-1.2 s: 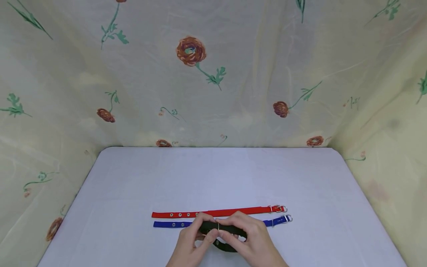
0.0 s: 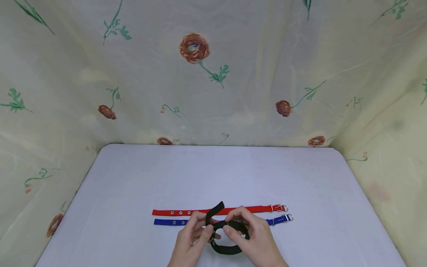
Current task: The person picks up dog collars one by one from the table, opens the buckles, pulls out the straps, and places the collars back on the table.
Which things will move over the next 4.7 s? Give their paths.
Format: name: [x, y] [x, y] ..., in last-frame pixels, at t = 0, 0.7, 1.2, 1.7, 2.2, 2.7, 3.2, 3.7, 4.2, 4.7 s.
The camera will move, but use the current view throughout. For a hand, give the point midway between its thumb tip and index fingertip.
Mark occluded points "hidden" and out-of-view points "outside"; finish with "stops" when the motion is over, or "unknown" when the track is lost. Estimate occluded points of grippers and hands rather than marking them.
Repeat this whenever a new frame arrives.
black dog collar: [227, 251] [218, 254] [217, 249] [218, 244] [218, 253] [218, 261] [221, 262] [227, 262] [229, 263] [219, 257]
left hand: [222, 213] [225, 218] [231, 224] [233, 225] [229, 219] [225, 214] [226, 215] [226, 215] [228, 218] [226, 214]
right hand: [231, 215] [227, 215] [227, 221] [230, 220] [226, 218] [225, 217] [225, 221] [224, 222] [230, 221] [228, 214]

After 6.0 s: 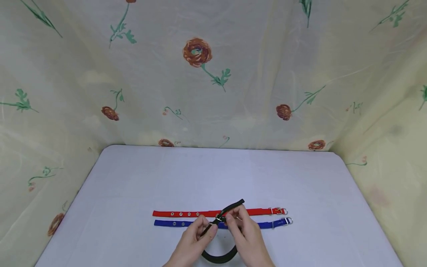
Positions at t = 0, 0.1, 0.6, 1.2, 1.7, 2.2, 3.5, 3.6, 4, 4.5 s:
black dog collar: [220, 260] [220, 260] [220, 259] [219, 264] [221, 264] [222, 265] [226, 266] [226, 266] [225, 266] [224, 256]
left hand: [223, 219] [223, 220] [225, 217] [225, 214] [224, 219] [224, 216] [223, 219] [223, 219] [220, 219] [199, 205]
right hand: [233, 208] [234, 207] [235, 207] [234, 208] [236, 206] [232, 210] [232, 211] [231, 212] [231, 210] [248, 198]

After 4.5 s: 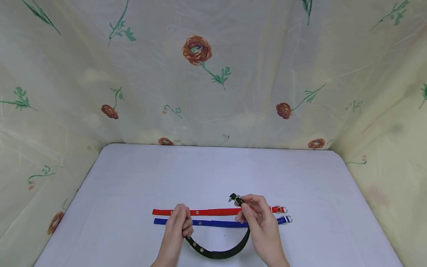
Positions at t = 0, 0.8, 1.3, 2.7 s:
black dog collar: [223, 254] [223, 211] [226, 201] [221, 200]
left hand: [199, 204] [173, 193] [175, 192] [177, 193]
right hand: [248, 196] [288, 182] [299, 177] [278, 189]

